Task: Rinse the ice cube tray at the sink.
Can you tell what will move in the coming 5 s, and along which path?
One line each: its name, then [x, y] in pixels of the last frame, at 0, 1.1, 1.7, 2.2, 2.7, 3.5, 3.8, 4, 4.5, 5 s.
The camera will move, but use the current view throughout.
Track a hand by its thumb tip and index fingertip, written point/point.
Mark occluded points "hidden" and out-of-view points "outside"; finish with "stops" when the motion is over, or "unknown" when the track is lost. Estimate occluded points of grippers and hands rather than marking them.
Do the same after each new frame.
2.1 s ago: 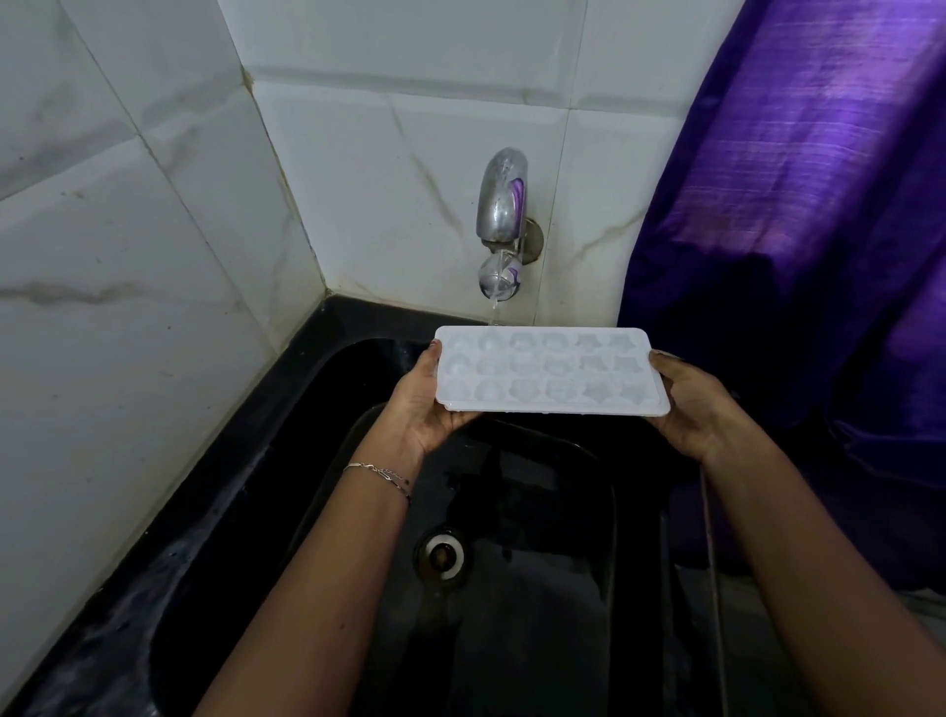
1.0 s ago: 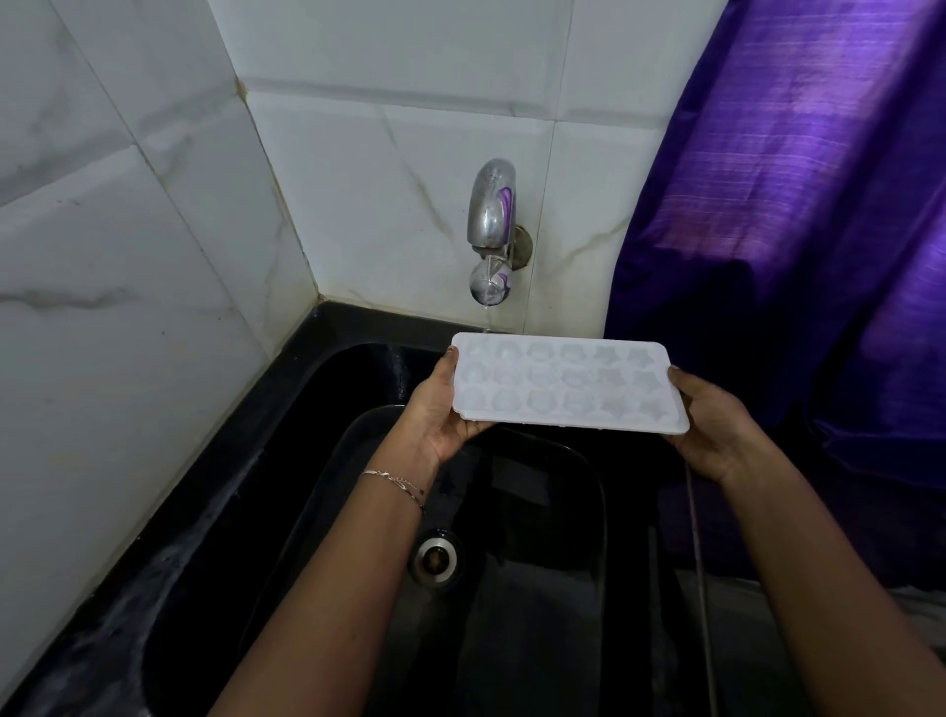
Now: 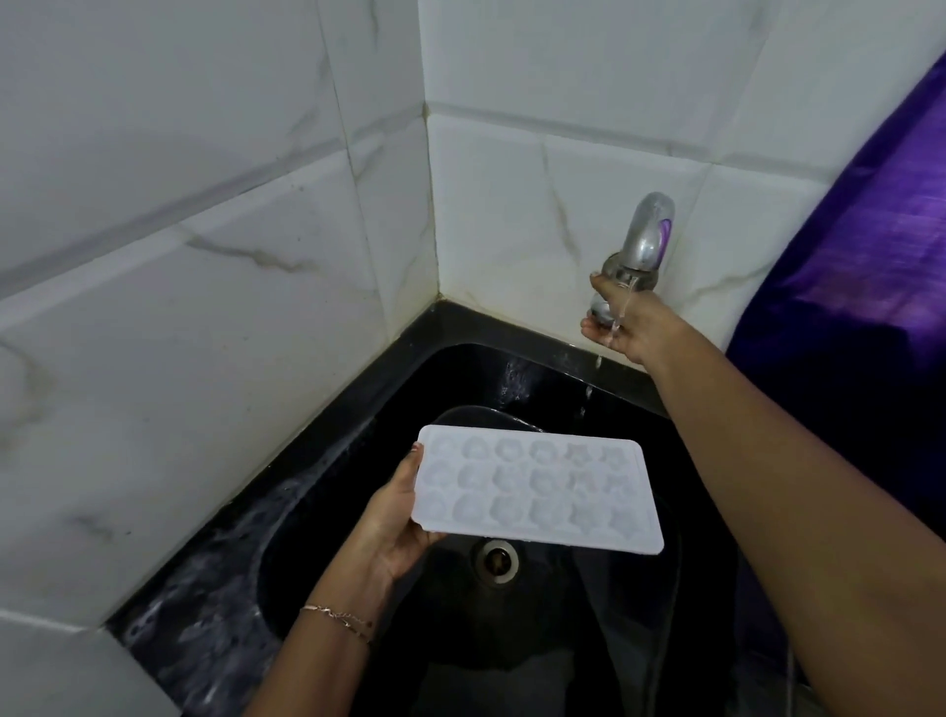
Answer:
white ice cube tray: [534, 488] [536, 476] [543, 477] [572, 514] [588, 523] [597, 542] [594, 540] [598, 542] [614, 539] [614, 539]
left hand: [423, 444]/[457, 453] [428, 433]/[459, 441] [429, 432]/[459, 432] [448, 461]/[483, 468] [458, 468]/[493, 472] [462, 481]/[504, 492] [455, 478]/[502, 488] [460, 480]/[504, 492] [474, 477]/[516, 493] [476, 479]/[512, 486]
right hand: [587, 280]/[591, 293] [599, 279]/[596, 293] [674, 442]/[648, 424] [703, 499]/[670, 475] [697, 508]/[676, 499] [718, 532]/[687, 517] [713, 531]/[691, 501] [691, 538]/[661, 506] [685, 538]/[667, 511] [682, 537]/[665, 519]

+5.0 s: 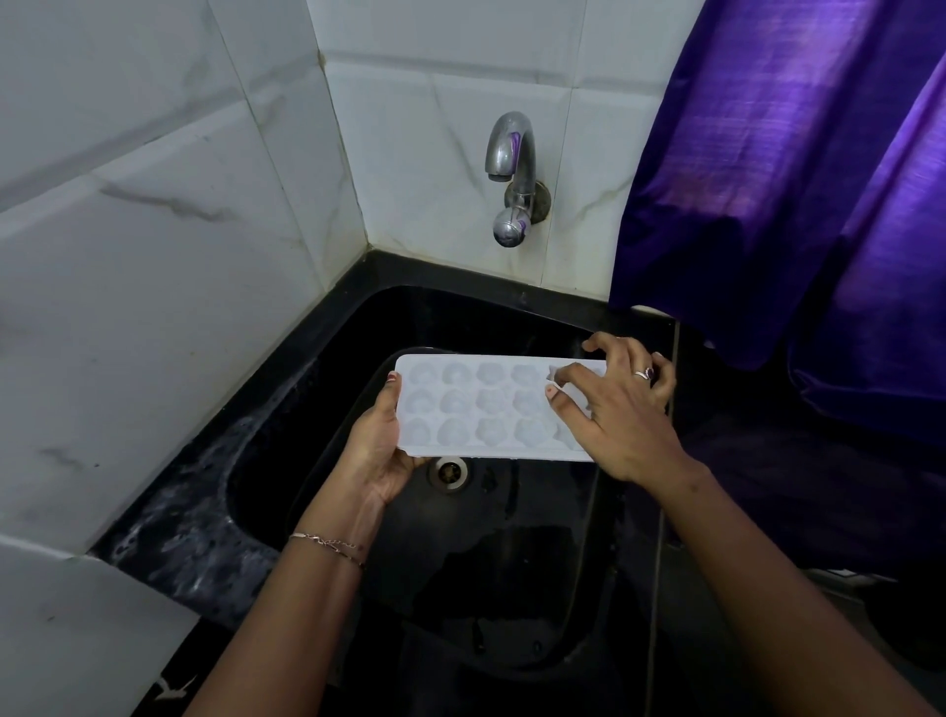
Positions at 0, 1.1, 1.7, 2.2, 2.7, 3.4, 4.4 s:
white ice cube tray: [516, 407] [534, 407] [529, 409] [535, 407] [536, 412] [549, 420] [545, 411]
left hand: [397, 373]/[432, 380] [417, 373]/[456, 384] [412, 377]/[450, 388] [417, 369]/[454, 380] [417, 378]/[456, 391] [425, 384]/[462, 395] [422, 372]/[461, 385]
right hand: [556, 385]/[553, 384] [525, 393]/[535, 386] [536, 397]/[532, 381] [503, 397]/[503, 377] [511, 389]/[502, 383] [483, 399]/[479, 390] [483, 387]/[479, 382]

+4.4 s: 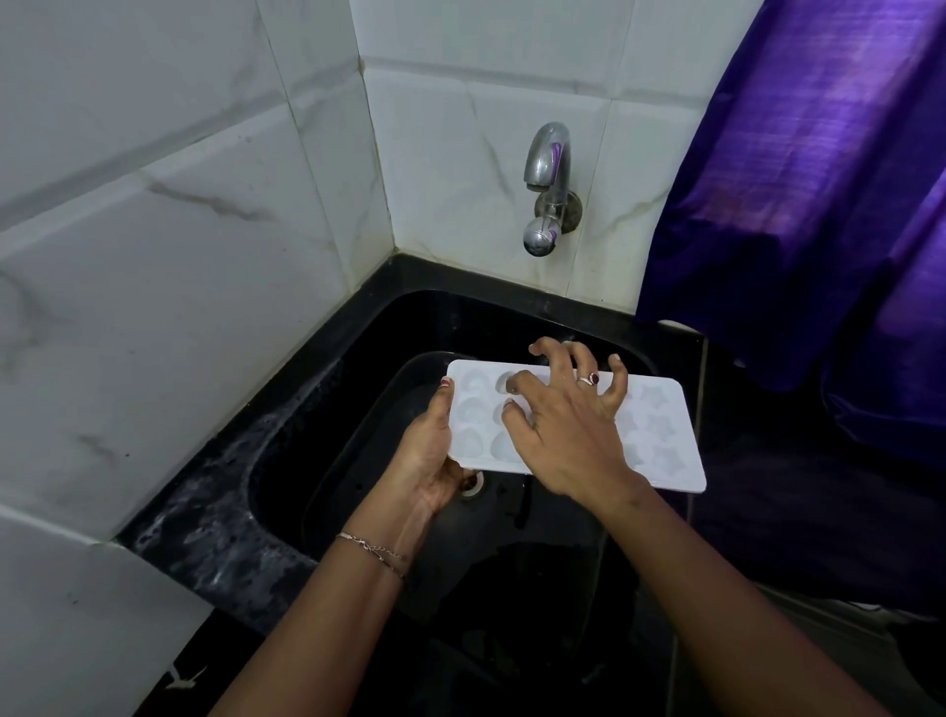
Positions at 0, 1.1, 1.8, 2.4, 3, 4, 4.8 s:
white ice cube tray: [572, 424] [574, 420] [551, 408] [546, 407] [539, 404] [535, 407] [531, 412]
left hand: [449, 379]/[486, 393] [454, 383]/[491, 397] [435, 374]/[476, 386] [429, 376]/[469, 388] [425, 377]/[462, 388] [420, 375]/[457, 384] [417, 380]/[454, 387]
right hand: [512, 398]/[507, 392] [475, 399]/[482, 393] [684, 409]/[659, 384] [652, 399]/[634, 401] [654, 386]/[621, 392] [595, 394]/[578, 406] [598, 389]/[573, 411]

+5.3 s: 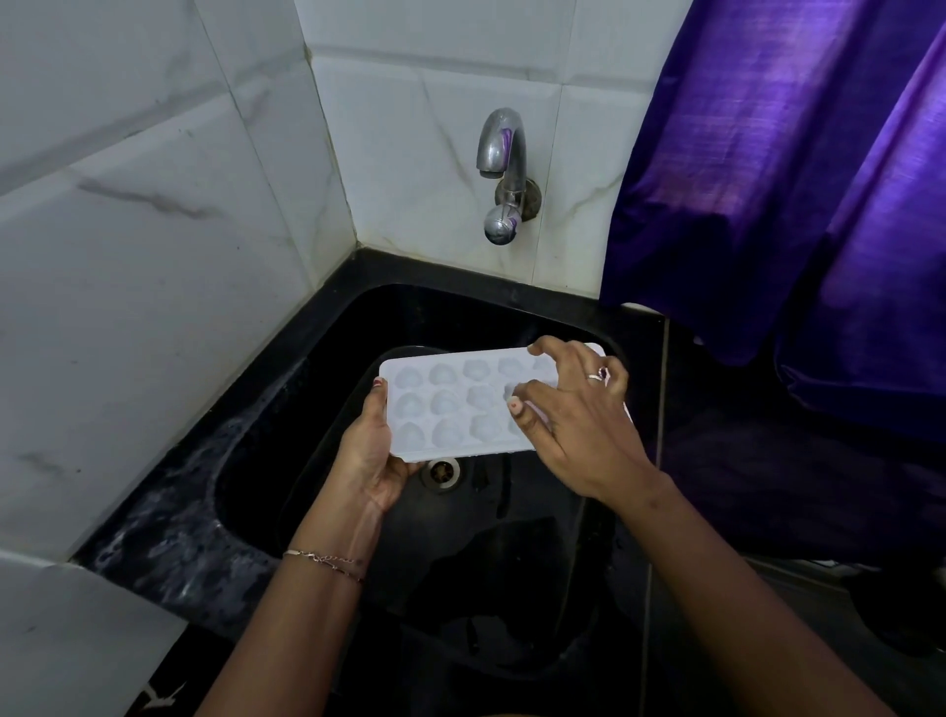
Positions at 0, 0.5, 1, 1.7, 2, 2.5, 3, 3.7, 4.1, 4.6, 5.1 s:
white ice cube tray: [503, 401] [515, 401] [519, 405] [522, 406] [525, 407] [524, 408] [532, 399] [535, 398] [535, 399] [536, 408] [530, 408]
left hand: [383, 377]/[423, 383] [394, 370]/[432, 377] [398, 374]/[437, 380] [402, 378]/[440, 386] [402, 377]/[444, 385] [403, 378]/[447, 387] [407, 369]/[449, 378] [409, 368]/[451, 375] [409, 371]/[451, 382] [411, 378]/[454, 394] [407, 378]/[450, 393]
right hand: [516, 392]/[514, 402] [530, 394]/[528, 405] [539, 403]/[524, 405] [509, 418]/[494, 410] [514, 423]/[490, 411] [518, 420]/[492, 407] [464, 415]/[466, 410] [470, 407]/[471, 408] [460, 429]/[450, 398] [432, 429]/[436, 417] [429, 436]/[424, 416]

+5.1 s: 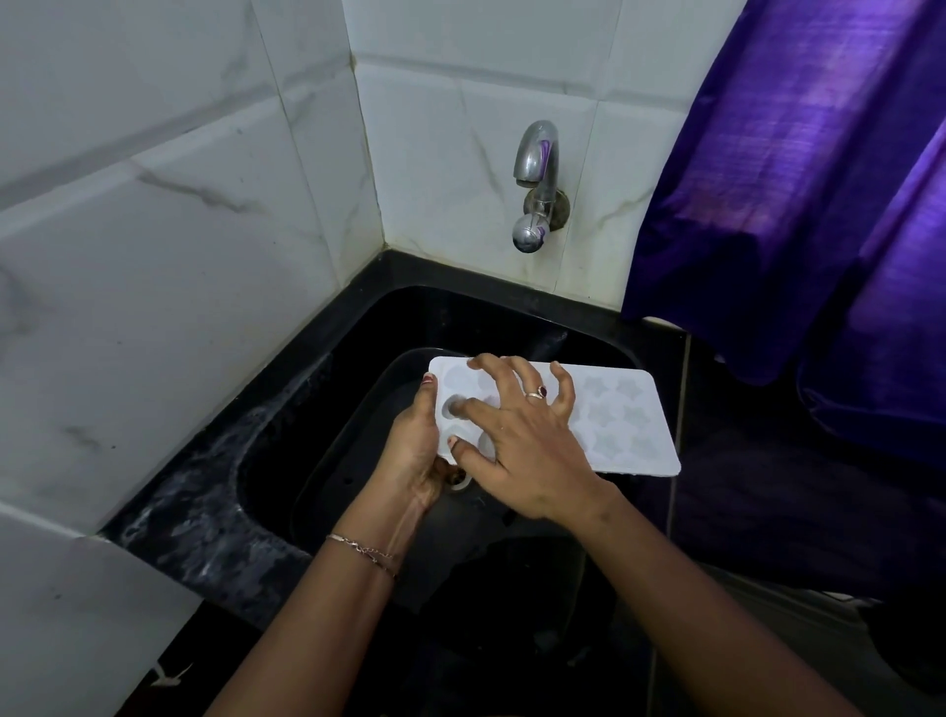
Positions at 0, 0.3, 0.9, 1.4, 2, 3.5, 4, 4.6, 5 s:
white ice cube tray: [551, 414] [532, 405] [512, 389] [514, 391] [516, 395] [525, 394] [528, 391] [530, 393] [537, 392]
left hand: [432, 377]/[472, 395] [413, 376]/[450, 388] [397, 361]/[434, 372] [398, 358]/[438, 370] [402, 366]/[437, 375] [410, 362]/[447, 370] [412, 362]/[448, 369] [414, 363]/[450, 373] [417, 359]/[457, 369]
right hand: [452, 433]/[447, 415] [579, 406]/[561, 389] [598, 427]/[594, 413] [595, 432]/[593, 423] [586, 437]/[583, 408] [558, 438]/[543, 415] [549, 439]/[545, 425] [552, 443]/[544, 428] [528, 449]/[528, 411]

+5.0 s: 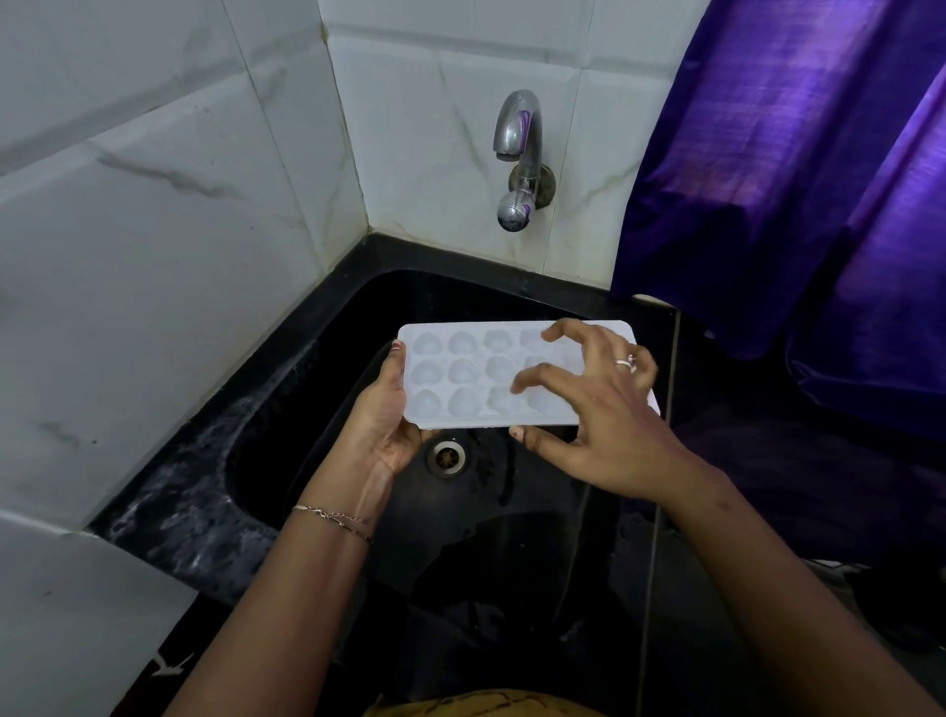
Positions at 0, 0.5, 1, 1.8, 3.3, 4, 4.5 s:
white ice cube tray: [525, 373] [527, 374] [533, 376] [537, 374] [546, 385] [523, 385] [482, 369]
left hand: [402, 343]/[443, 352] [404, 342]/[447, 355] [410, 345]/[451, 357] [412, 342]/[456, 358] [422, 350]/[466, 365] [402, 355]/[442, 366] [366, 341]/[405, 350]
right hand: [514, 430]/[514, 392] [499, 424]/[507, 414] [503, 428]/[512, 418] [465, 427]/[472, 415] [449, 437]/[442, 419] [495, 395]/[479, 360] [599, 342]/[575, 335]

